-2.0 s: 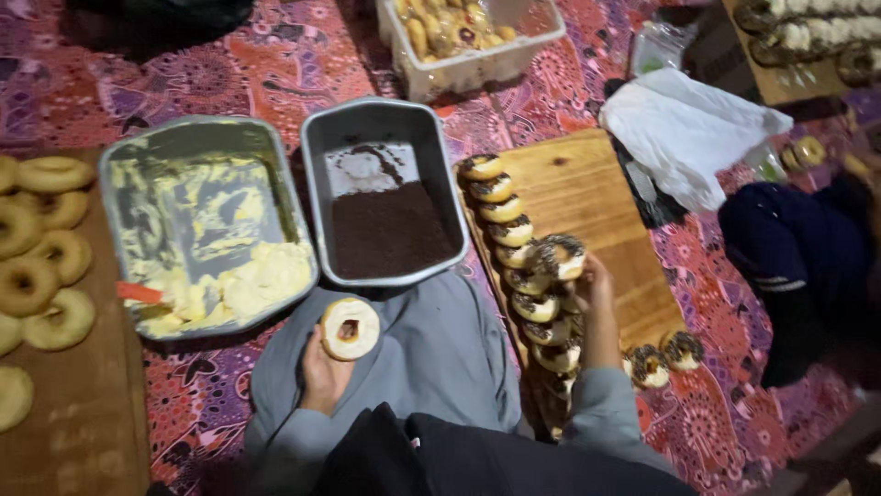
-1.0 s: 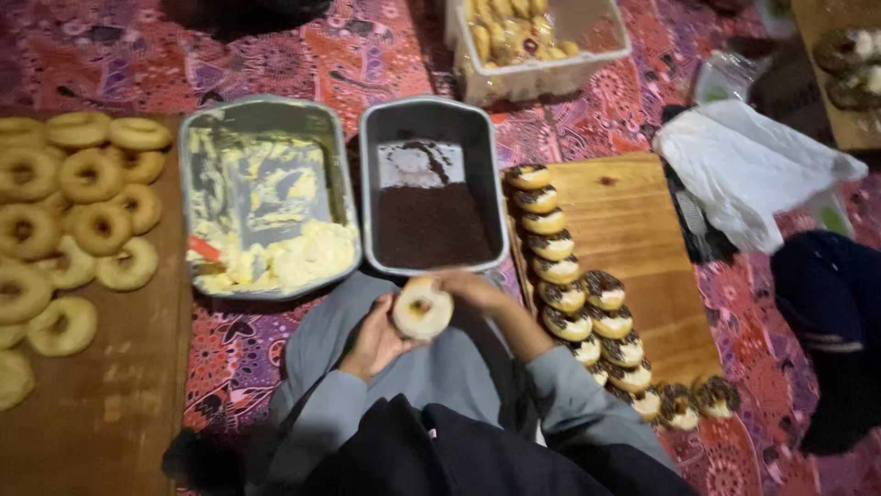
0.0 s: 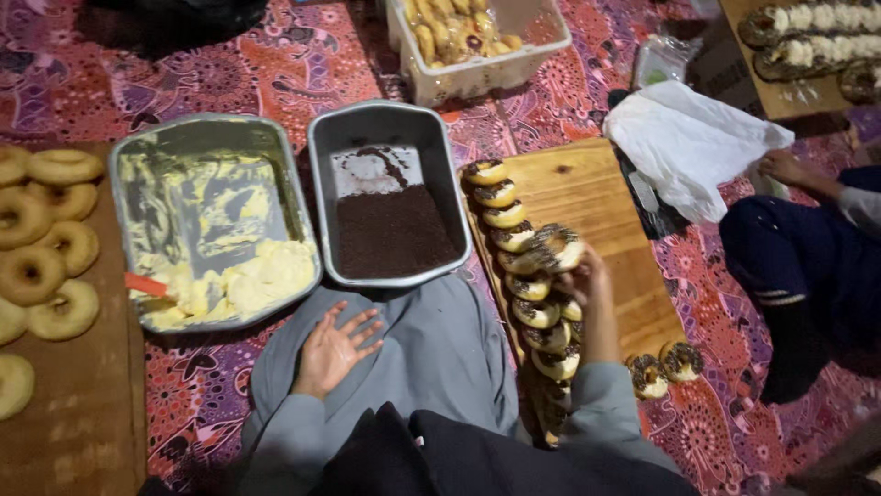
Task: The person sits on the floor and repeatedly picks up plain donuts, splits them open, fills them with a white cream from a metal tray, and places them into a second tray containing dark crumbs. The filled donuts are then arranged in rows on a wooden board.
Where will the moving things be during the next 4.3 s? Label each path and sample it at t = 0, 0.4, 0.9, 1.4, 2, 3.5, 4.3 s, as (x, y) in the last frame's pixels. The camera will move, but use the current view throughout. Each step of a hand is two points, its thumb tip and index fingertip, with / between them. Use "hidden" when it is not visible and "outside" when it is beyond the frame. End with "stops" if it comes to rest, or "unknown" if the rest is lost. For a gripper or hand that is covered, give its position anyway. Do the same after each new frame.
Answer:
ring donut: outside outside outside outside outside (289, 368) (279, 258)
ring donut: outside outside outside outside outside (254, 391) (249, 346)
left hand: (325, 314)/(346, 306) (326, 314)/(345, 305) (327, 315)/(345, 306) (298, 349)/(315, 331) outside/(21, 442) (238, 378)/(240, 368) (219, 361)/(236, 331)
right hand: (582, 243)/(570, 234) (572, 239)/(573, 229) (579, 248)/(586, 244) (542, 259)/(578, 216) (490, 252)/(511, 226) (292, 398)/(284, 357) (269, 295)/(254, 273)

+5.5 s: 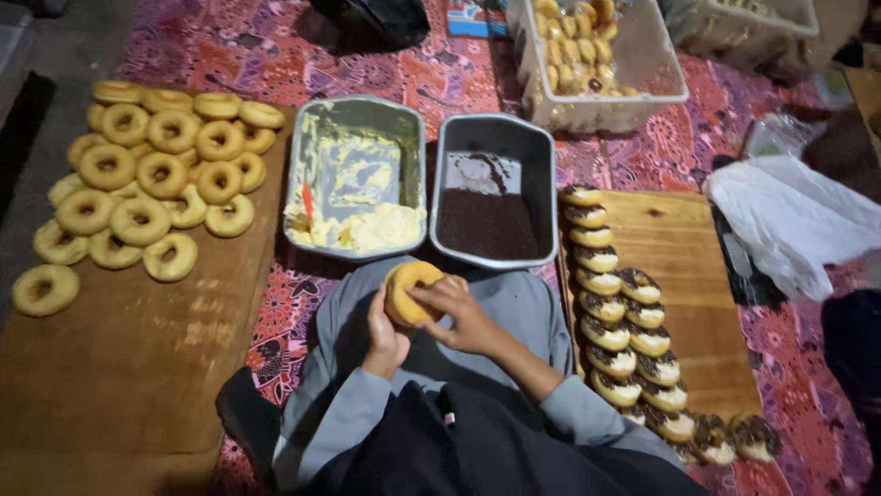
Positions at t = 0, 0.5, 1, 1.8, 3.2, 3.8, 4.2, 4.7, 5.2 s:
ring donut: (416, 291) (471, 272) (419, 283) (514, 239) (635, 262) stops
ring donut: (398, 299) (413, 302) (392, 286) (411, 297) (493, 228) (532, 245) (660, 250) (627, 244) (630, 238)
left hand: (377, 287)/(402, 276) (380, 289)/(407, 276) (371, 278)/(396, 267) (381, 293)/(405, 286) (406, 281)/(423, 278) (399, 283)/(416, 279) (394, 280)/(412, 276) (393, 280)/(411, 276) (387, 295)/(402, 291)
right hand: (429, 311)/(418, 279) (459, 306)/(460, 268) (434, 317)/(421, 276) (533, 241)/(520, 230) (503, 230)/(495, 220) (554, 242)/(537, 232) (678, 255)/(681, 249) (643, 258)/(647, 260) (488, 260)/(475, 264)

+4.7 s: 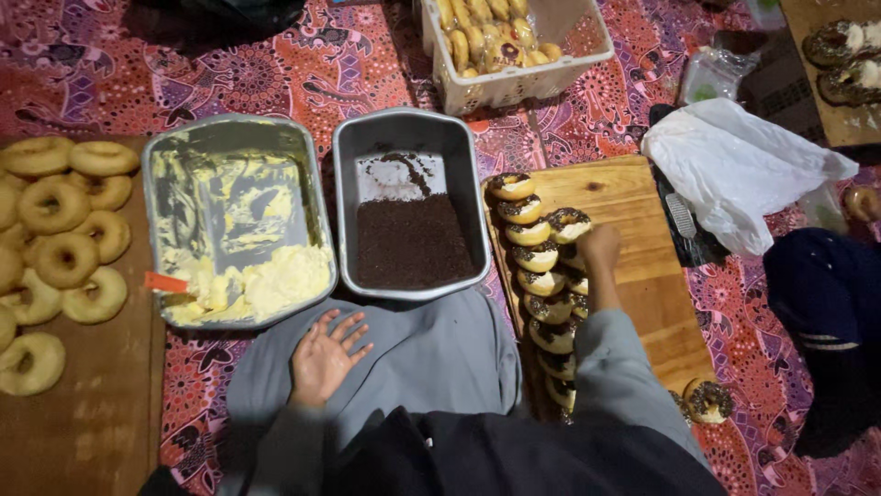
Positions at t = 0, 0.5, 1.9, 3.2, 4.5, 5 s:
ring donut: outside outside outside outside (287, 304) (296, 262)
ring donut: outside outside outside outside (186, 399) (206, 385)
gray tub of chocolate sprinkles: (410, 204) (410, 204) (416, 179) (408, 206) stops
left hand: (315, 325)/(336, 313) (311, 345)/(329, 333) (294, 382)/(314, 366) outside (221, 362)/(242, 337) (223, 348)/(241, 329)
right hand: (586, 234)/(590, 235) (421, 273)/(410, 277) (412, 246)/(409, 243) (359, 349)/(359, 343) (283, 344)/(276, 312) (277, 308)/(263, 285)

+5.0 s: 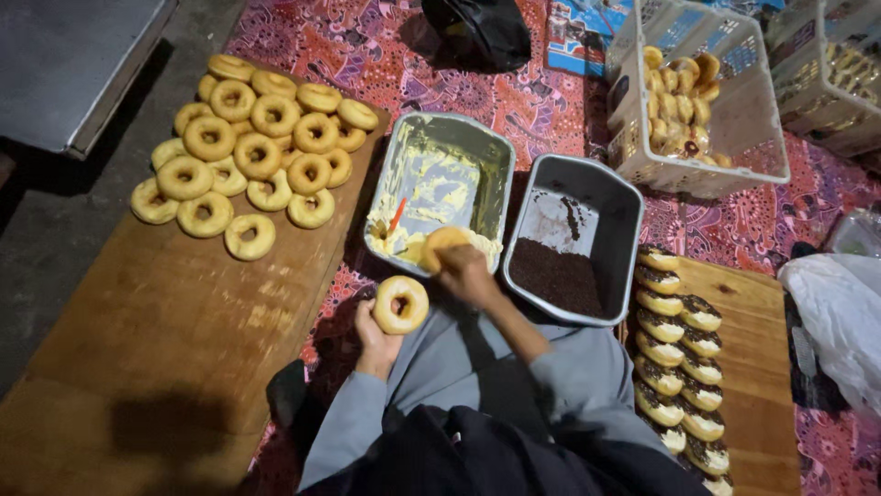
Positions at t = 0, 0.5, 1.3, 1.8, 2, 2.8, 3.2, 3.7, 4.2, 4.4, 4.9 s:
ring donut: (446, 249) (460, 251) (478, 317) (535, 343) (536, 347) (550, 322) (568, 318) (507, 320) (549, 275) (564, 273) (705, 322)
ring donut: (399, 304) (408, 305) (458, 331) (541, 356) (568, 377) (513, 355) (507, 349) (471, 320) (459, 328) (460, 328) (442, 328)
left hand: (370, 291)/(389, 283) (375, 293)/(396, 280) (429, 307)/(453, 296) (488, 350)/(500, 315) (509, 368)/(514, 321) (464, 330)/(492, 315) (448, 324)/(478, 312) (435, 311)/(459, 302) (417, 318)/(441, 314) (416, 322)/(438, 318) (396, 316)/(421, 314)
right hand: (436, 276)/(434, 253) (447, 276)/(445, 252) (491, 341)/(491, 304) (557, 342)/(542, 326) (559, 339)/(538, 317) (521, 347)/(538, 312) (530, 348)/(546, 313) (499, 363)/(501, 316) (537, 290)/(540, 274) (561, 282)/(560, 270) (720, 339)/(720, 331)

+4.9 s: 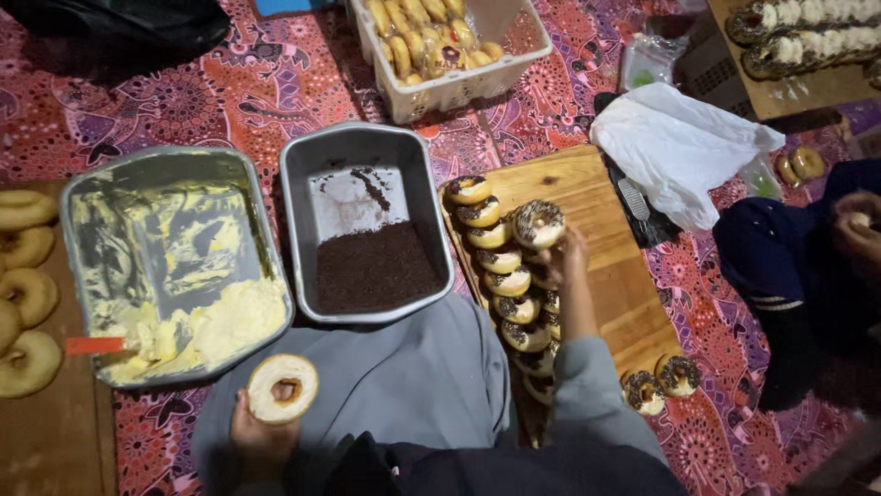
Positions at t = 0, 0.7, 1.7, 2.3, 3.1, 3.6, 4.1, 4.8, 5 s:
ring donut: (282, 389) (317, 385) (419, 255) (523, 176) (521, 191) stops
ring donut: outside outside outside outside outside outside (4, 377) (216, 332) (232, 307)
ring donut: outside outside outside outside outside outside outside (207, 419) (210, 397)
left hand: (239, 393)/(270, 371) (285, 368)/(320, 356) (283, 367)/(307, 351) (270, 372)/(297, 351) (20, 434)/(35, 434) outside (16, 370)/outside (191, 410)/(227, 385) (189, 390)/(215, 369)
right hand: (560, 229)/(558, 219) (478, 235)/(494, 217) (434, 245)/(420, 236) (540, 172)/(545, 158) (471, 243)/(468, 232) (413, 274)/(410, 262) (331, 306)/(325, 287) (245, 343)/(236, 318) (244, 332)/(228, 308)

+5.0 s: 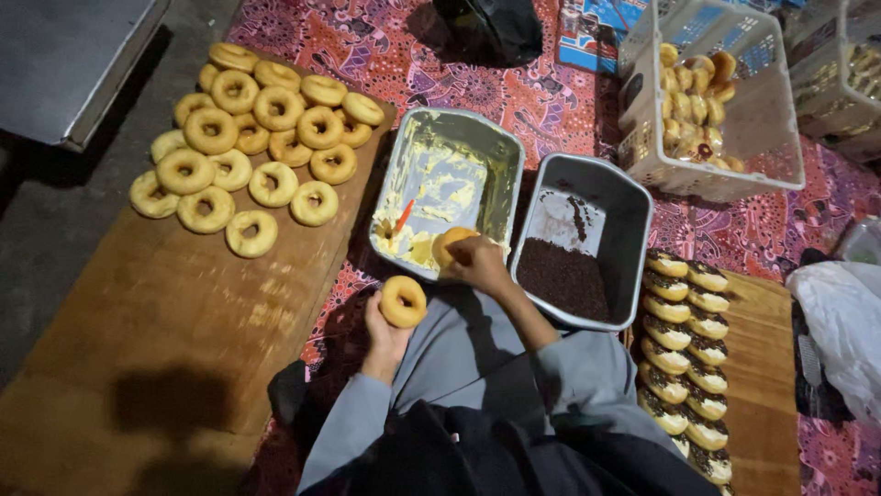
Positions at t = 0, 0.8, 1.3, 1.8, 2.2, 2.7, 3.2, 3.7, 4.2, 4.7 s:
ring donut: (457, 248) (464, 248) (448, 282) (504, 331) (533, 334) (521, 342) (526, 296) (562, 281) (696, 445) outside
ring donut: (402, 302) (411, 294) (421, 300) (475, 313) (511, 328) (480, 328) (459, 317) (459, 335) (449, 325) (469, 328)
left hand: (374, 290)/(396, 287) (382, 288)/(403, 274) (395, 290)/(419, 278) (461, 303)/(474, 285) (495, 337)/(502, 302) (460, 309)/(490, 303) (427, 302)/(455, 297) (431, 320)/(455, 320) (427, 305)/(451, 305) (447, 306)/(472, 309)
right hand: (446, 271)/(446, 248) (446, 264)/(447, 247) (448, 308)/(449, 276) (512, 353)/(505, 333) (530, 350)/(540, 318) (525, 375)/(528, 353) (527, 326)/(529, 290) (556, 291)/(557, 279) (725, 475)/(719, 458) outside

